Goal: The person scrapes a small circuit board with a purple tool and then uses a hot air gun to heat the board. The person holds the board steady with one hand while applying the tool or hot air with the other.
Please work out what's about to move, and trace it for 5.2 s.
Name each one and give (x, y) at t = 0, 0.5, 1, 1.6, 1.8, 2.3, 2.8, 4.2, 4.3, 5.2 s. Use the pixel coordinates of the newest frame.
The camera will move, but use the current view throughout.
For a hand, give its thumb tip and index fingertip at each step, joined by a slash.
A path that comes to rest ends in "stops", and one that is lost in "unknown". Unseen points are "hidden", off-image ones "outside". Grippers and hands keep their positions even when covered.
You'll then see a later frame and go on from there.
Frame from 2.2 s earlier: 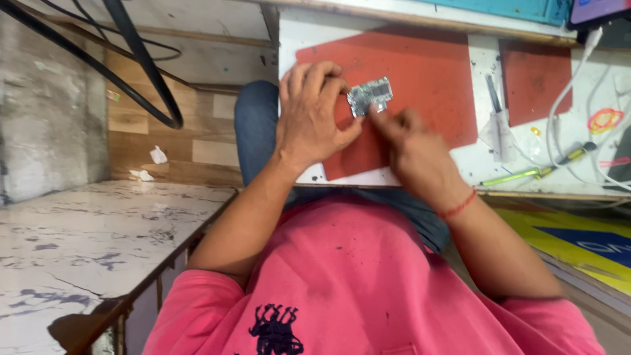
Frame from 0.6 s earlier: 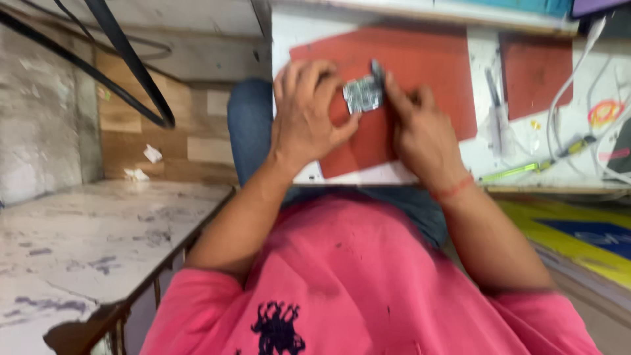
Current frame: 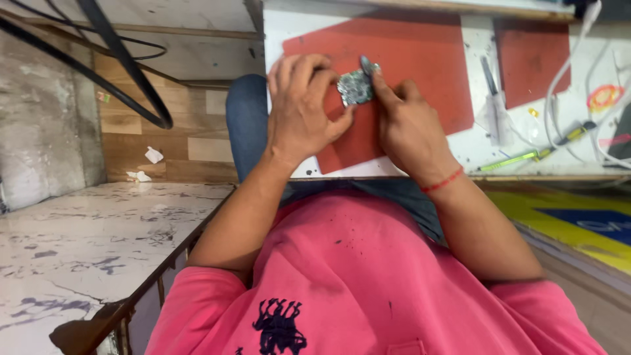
purple-handled cleaning brush: (369, 69) (368, 105) (369, 101) (369, 83) (374, 79) (371, 81) (375, 83) (359, 101) (375, 74) (369, 94)
small circuit board: (359, 86) (362, 96) (362, 105) (361, 102) (361, 100) (362, 102) (363, 101) (364, 94) stops
left hand: (351, 115)/(335, 87) (351, 116)/(336, 88) (352, 125)/(338, 92) (350, 125)/(337, 98) (352, 124)/(335, 98) (353, 124)/(337, 98) (354, 124)/(339, 100) (350, 119)/(337, 91) (353, 118)/(337, 93) (352, 118)/(340, 88)
right hand: (389, 127)/(379, 92) (388, 126)/(369, 92) (390, 131)/(370, 95) (388, 135)/(368, 97) (393, 129)/(377, 93) (392, 132)/(374, 95) (395, 132)/(377, 97) (389, 128)/(364, 97) (399, 122)/(377, 90) (395, 129)/(372, 96)

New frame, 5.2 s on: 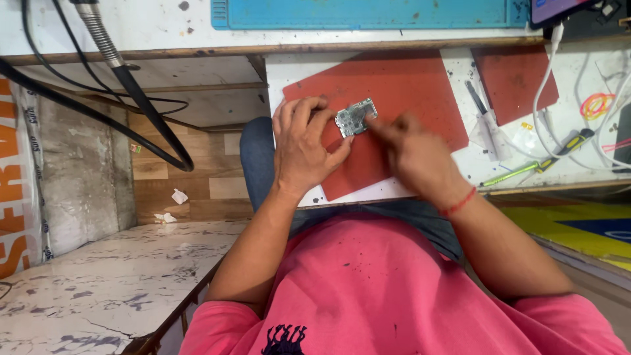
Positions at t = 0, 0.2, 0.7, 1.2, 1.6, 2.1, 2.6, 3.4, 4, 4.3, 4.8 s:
purple-handled cleaning brush: (362, 117) (351, 135) (353, 130) (351, 123) (352, 119) (366, 113) (368, 109) (354, 124) (368, 96) (371, 95) (363, 108)
right hand: (390, 147)/(365, 119) (383, 149)/(357, 123) (389, 151)/(364, 122) (383, 147)/(357, 121) (384, 148)/(360, 117) (392, 148)/(374, 114) (392, 146)/(371, 112) (384, 139)/(358, 110) (393, 137)/(371, 109) (395, 138)/(375, 111) (388, 147)/(365, 117)

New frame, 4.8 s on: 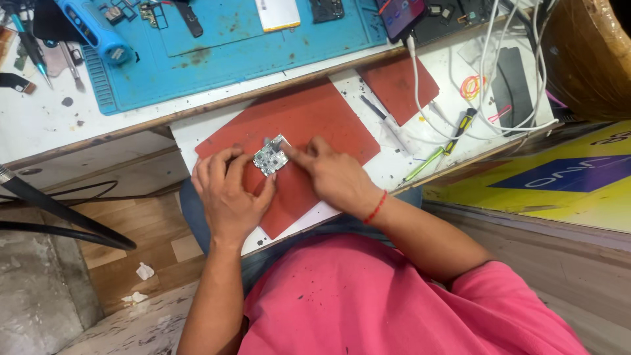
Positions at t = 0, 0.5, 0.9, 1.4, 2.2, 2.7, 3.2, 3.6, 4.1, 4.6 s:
purple-handled cleaning brush: (279, 147) (281, 146) (271, 173) (275, 150) (272, 169) (270, 167) (276, 145) (278, 164) (282, 170) (274, 157)

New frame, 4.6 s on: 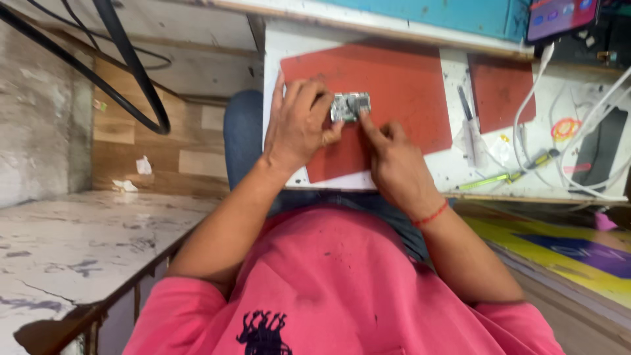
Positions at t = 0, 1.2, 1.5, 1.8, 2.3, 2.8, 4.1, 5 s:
purple-handled cleaning brush: (356, 107) (359, 101) (349, 116) (351, 114) (349, 117) (369, 115) hidden (364, 97)
right hand: (383, 146)/(369, 115) (385, 141)/(368, 107) (378, 145)/(356, 116) (377, 145)/(359, 115) (378, 144)/(360, 113) (380, 128)/(374, 95) outside (386, 135)/(372, 105)

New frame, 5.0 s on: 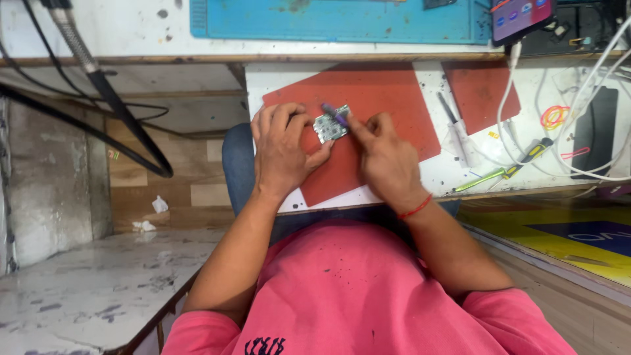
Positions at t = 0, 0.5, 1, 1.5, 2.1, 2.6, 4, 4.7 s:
purple-handled cleaning brush: (338, 116) (335, 127) (330, 134) (334, 136) (340, 112) (345, 110) (334, 129) (333, 129)

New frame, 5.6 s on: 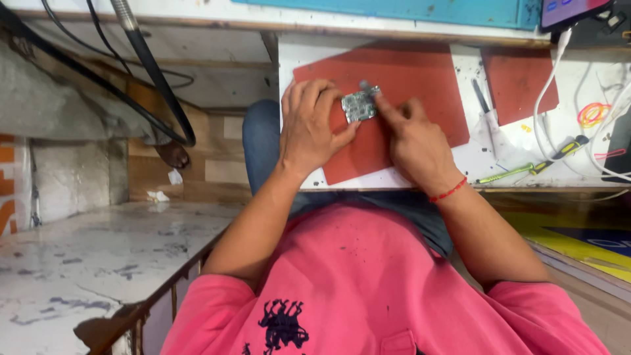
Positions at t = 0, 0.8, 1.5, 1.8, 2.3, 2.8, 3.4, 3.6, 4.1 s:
purple-handled cleaning brush: (371, 92) (358, 122) (359, 118) (374, 100) (371, 92) (375, 97) (371, 87) (373, 107) (355, 111)
right hand: (401, 139)/(379, 107) (385, 149)/(360, 116) (391, 145)/(367, 118) (401, 137)/(381, 107) (394, 130)/(379, 97) (403, 128)/(382, 98) (395, 126)/(377, 97) (396, 131)/(378, 100) (385, 137)/(364, 111)

